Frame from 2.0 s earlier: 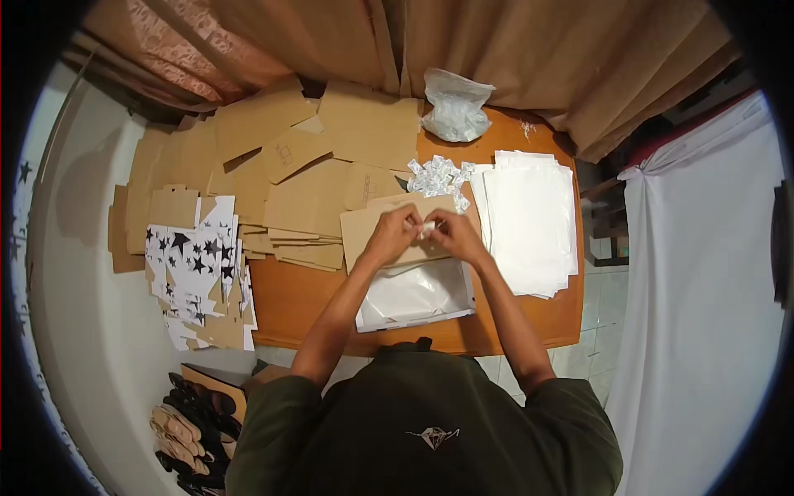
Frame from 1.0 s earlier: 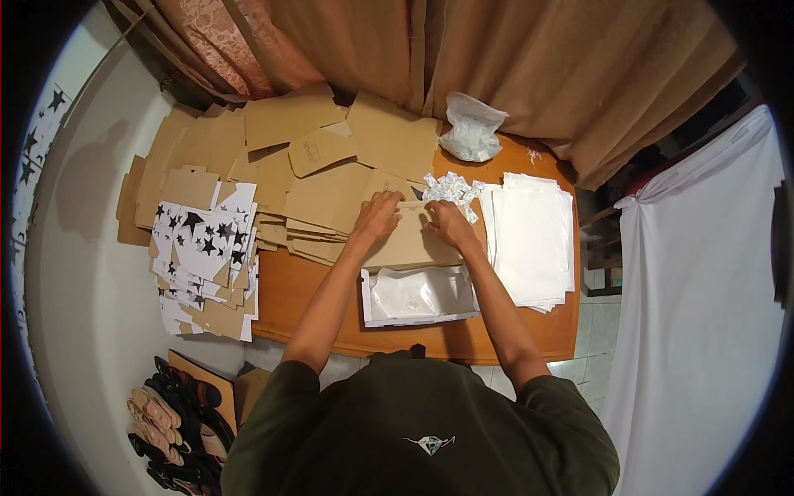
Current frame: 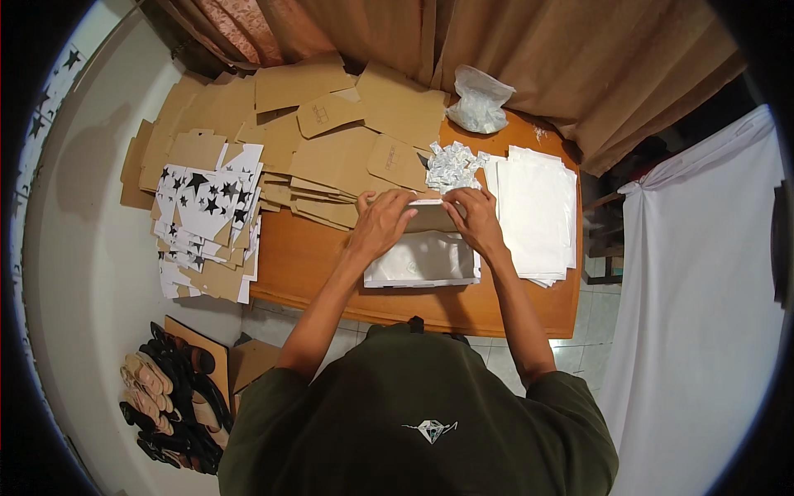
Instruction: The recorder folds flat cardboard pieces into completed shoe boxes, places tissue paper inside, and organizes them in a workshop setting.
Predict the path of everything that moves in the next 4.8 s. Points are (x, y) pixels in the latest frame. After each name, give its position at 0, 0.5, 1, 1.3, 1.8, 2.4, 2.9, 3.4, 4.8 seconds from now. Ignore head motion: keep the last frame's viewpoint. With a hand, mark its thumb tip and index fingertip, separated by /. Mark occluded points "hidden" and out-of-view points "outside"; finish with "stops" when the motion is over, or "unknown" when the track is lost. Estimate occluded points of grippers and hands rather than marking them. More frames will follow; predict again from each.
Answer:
left hand: (413, 212)/(413, 199) (411, 278)/(412, 262) (408, 282)/(412, 270) (406, 282)/(410, 271) (411, 287)/(413, 278) (413, 288)/(413, 281) (414, 289)/(414, 277) (414, 289)/(414, 279) (419, 286)/(420, 272)
right hand: (446, 205)/(447, 200) (443, 275)/(445, 262) (441, 279)/(440, 271) (439, 281)/(439, 273) (436, 292)/(429, 281) stops

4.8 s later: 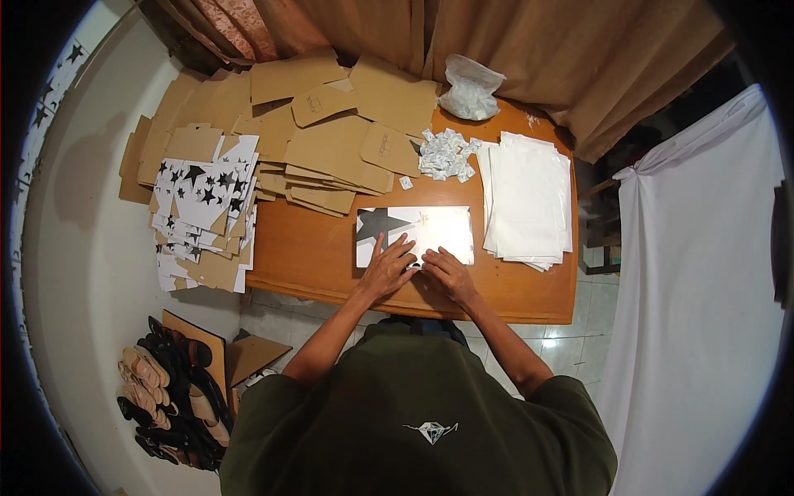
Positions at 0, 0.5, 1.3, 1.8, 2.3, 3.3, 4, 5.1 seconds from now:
star-patterned shoe box: (414, 237) (414, 237) (414, 236) (414, 236) (414, 237) (414, 236) (415, 253) outside
left hand: (413, 270)/(414, 256) (413, 268)/(421, 251) (419, 255)/(421, 234) (421, 263)/(420, 211) (419, 262)/(423, 212) (427, 267)/(422, 231) (467, 288)/(401, 285) outside
right hand: (428, 273)/(426, 263) (430, 274)/(426, 265) (424, 271)/(429, 256) (425, 269)/(428, 257) (426, 277)/(422, 269) (450, 244)/(455, 230) (462, 257)/(460, 204) (269, 495)/outside

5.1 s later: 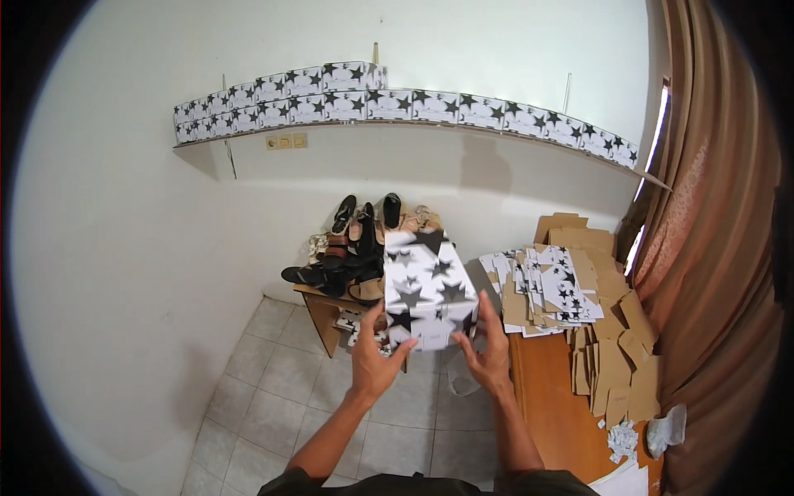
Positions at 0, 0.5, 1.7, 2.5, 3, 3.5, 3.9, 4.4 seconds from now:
star-patterned shoe box: (428, 290) (384, 152) (388, 70) (389, 76) (389, 77) hidden hidden hidden
left hand: (413, 340)/(382, 304) (368, 184)/(336, 144) (378, 78)/(363, 57) (384, 96)/(380, 87) (378, 120)/(375, 107) (418, 255)/(420, 247) (456, 298)/(459, 292) (515, 314)/(516, 306)
right hand: (457, 338)/(483, 294) (412, 197)/(451, 144) (400, 86)/(423, 58) (404, 93)/(408, 77) (411, 117)/(419, 97) (446, 249)/(465, 245) (491, 314)/(510, 318) (535, 327)/(547, 328)

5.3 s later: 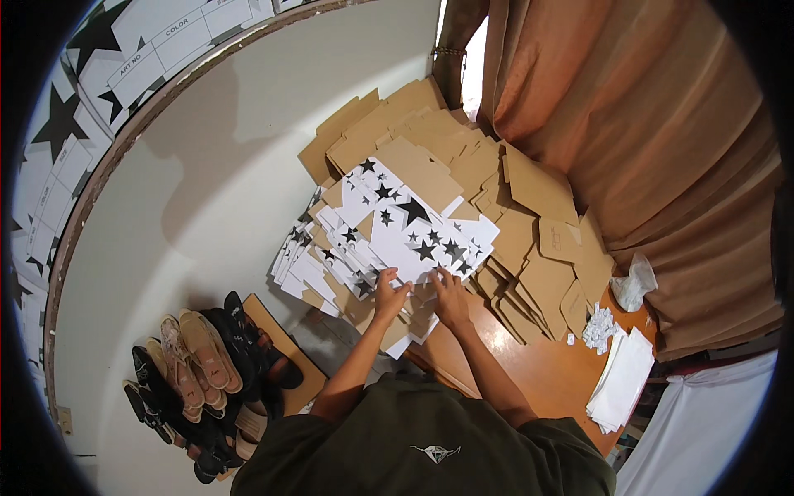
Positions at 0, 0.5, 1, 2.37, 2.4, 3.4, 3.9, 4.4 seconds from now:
star-patterned shoe box: (416, 213) (421, 209) (415, 217) (591, 394) (590, 402) (599, 424) (581, 389) (583, 384)
left hand: (410, 284)/(395, 271) (396, 258)/(379, 251) (402, 251)/(382, 234) (568, 390)/(572, 343) (568, 397)/(573, 351) (563, 404)/(570, 373) (546, 387)/(552, 356) (547, 391)/(548, 360)
right hand: (440, 295)/(430, 273) (443, 275)/(438, 262) (431, 300)/(431, 284) (565, 418)/(579, 399) (566, 425)/(579, 405) (606, 429)/(611, 418) (589, 389)/(593, 380) (583, 383)/(603, 367)

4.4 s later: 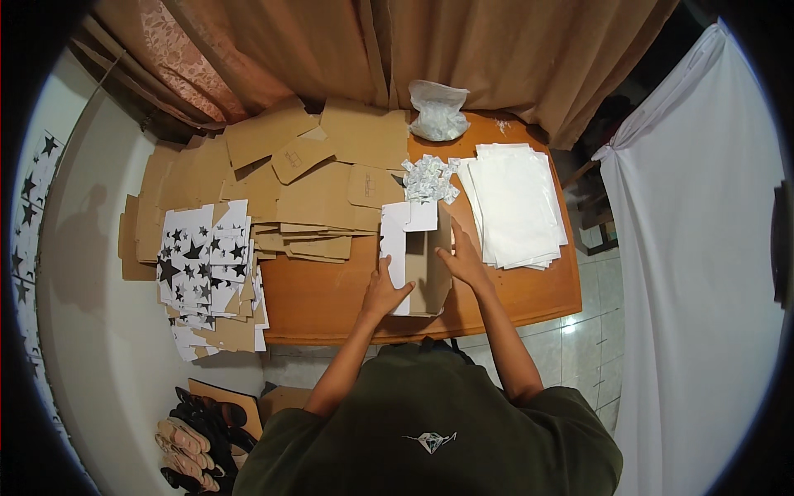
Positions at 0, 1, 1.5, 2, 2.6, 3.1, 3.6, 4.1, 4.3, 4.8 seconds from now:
star-patterned shoe box: (416, 258) (433, 253) (436, 247) (431, 257) (434, 255) (430, 250) (438, 252) stops
left hand: (412, 284)/(388, 255) (406, 273)/(395, 242) (410, 274)/(398, 238) (410, 274)/(395, 239) (426, 266)/(414, 237) (429, 272)/(420, 240) (440, 274)/(439, 249) (436, 276)/(438, 261) stops
right hand: (439, 250)/(454, 216) (457, 249)/(452, 220) (453, 210)/(456, 173) (439, 248)/(451, 214) (440, 255)/(451, 195) (437, 248)/(459, 200) (452, 311)/(457, 294) (451, 298)/(453, 291) (449, 289)/(450, 282) (449, 282)/(459, 273)

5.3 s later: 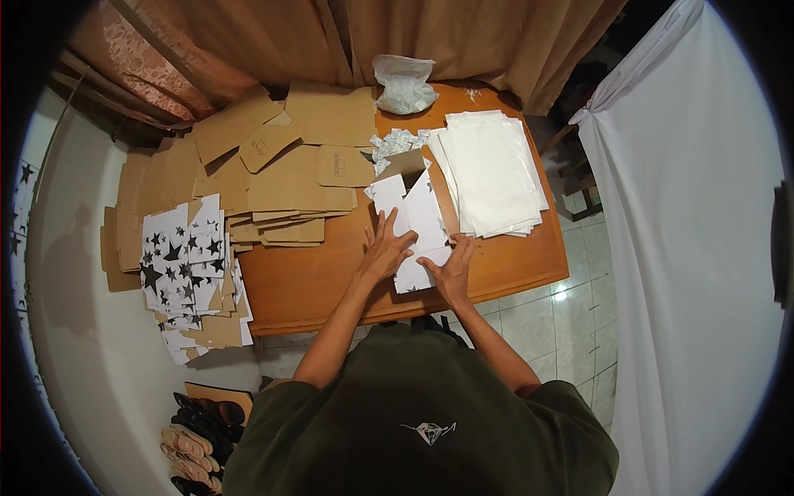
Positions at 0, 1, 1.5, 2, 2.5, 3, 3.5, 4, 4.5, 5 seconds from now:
star-patterned shoe box: (411, 231) (419, 227) (415, 230) (415, 229) (412, 230) (415, 225) (427, 183) (418, 187) (421, 214) (414, 219)
left hand: (411, 254)/(413, 240) (432, 267)/(420, 224) (420, 234)/(413, 217) (417, 232)/(413, 217) (413, 230)/(407, 215) (408, 229)/(380, 207) (412, 206)/(376, 180) (394, 243)/(371, 204) (383, 267)/(378, 233) (386, 272)/(366, 257)
right hand: (423, 255)/(452, 236) (420, 165)/(410, 141) (425, 188)/(401, 188) (434, 197)/(409, 200) (428, 212)/(410, 187) (431, 215)/(437, 187) (472, 182)/(472, 161) (437, 224)/(461, 181) (416, 278)/(443, 243) (464, 202)/(479, 187)

